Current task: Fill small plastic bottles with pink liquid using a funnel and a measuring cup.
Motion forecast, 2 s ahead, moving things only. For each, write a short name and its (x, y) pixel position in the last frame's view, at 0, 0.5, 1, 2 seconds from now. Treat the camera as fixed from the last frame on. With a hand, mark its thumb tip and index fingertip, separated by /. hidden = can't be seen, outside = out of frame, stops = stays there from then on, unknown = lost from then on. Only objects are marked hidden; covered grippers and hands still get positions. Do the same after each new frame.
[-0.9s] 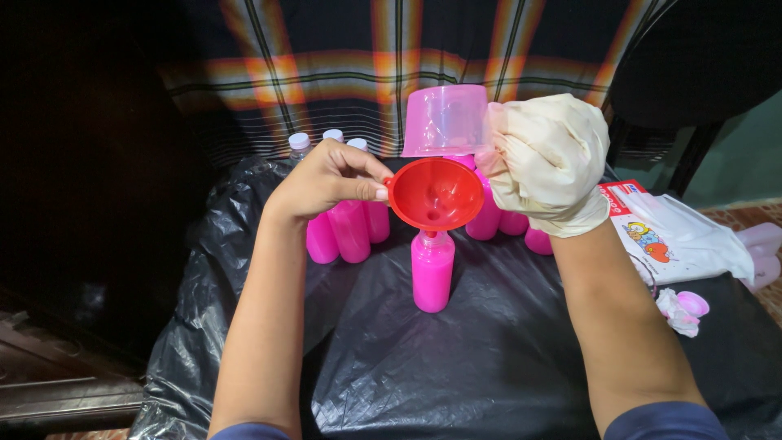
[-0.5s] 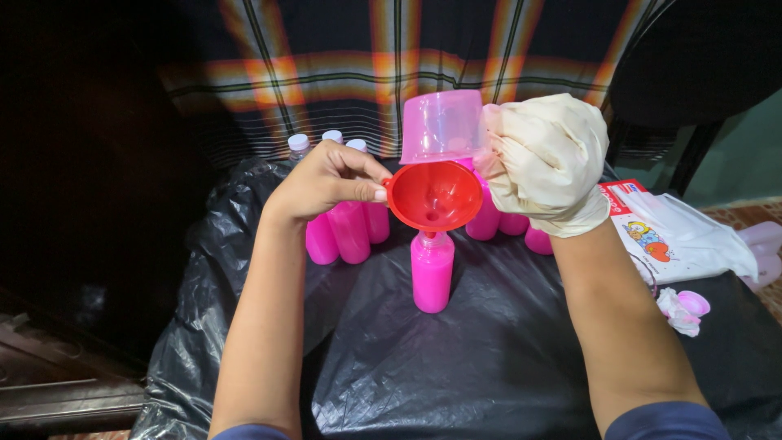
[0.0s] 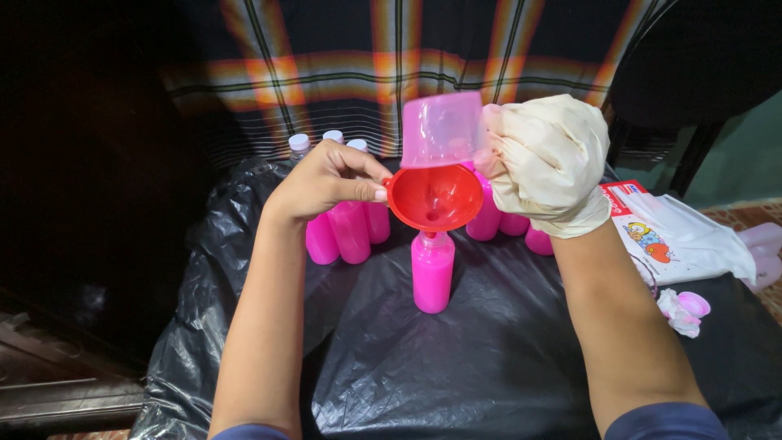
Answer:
translucent pink measuring cup: (442, 130) (441, 129) (437, 132) (431, 117)
left hand: (395, 202)/(400, 185) (395, 203)/(400, 186) (395, 202)/(400, 186) (379, 195)/(389, 184)
right hand: (478, 149)/(480, 133) (478, 151)/(478, 133) (476, 141)/(476, 138) (471, 130)/(486, 139)

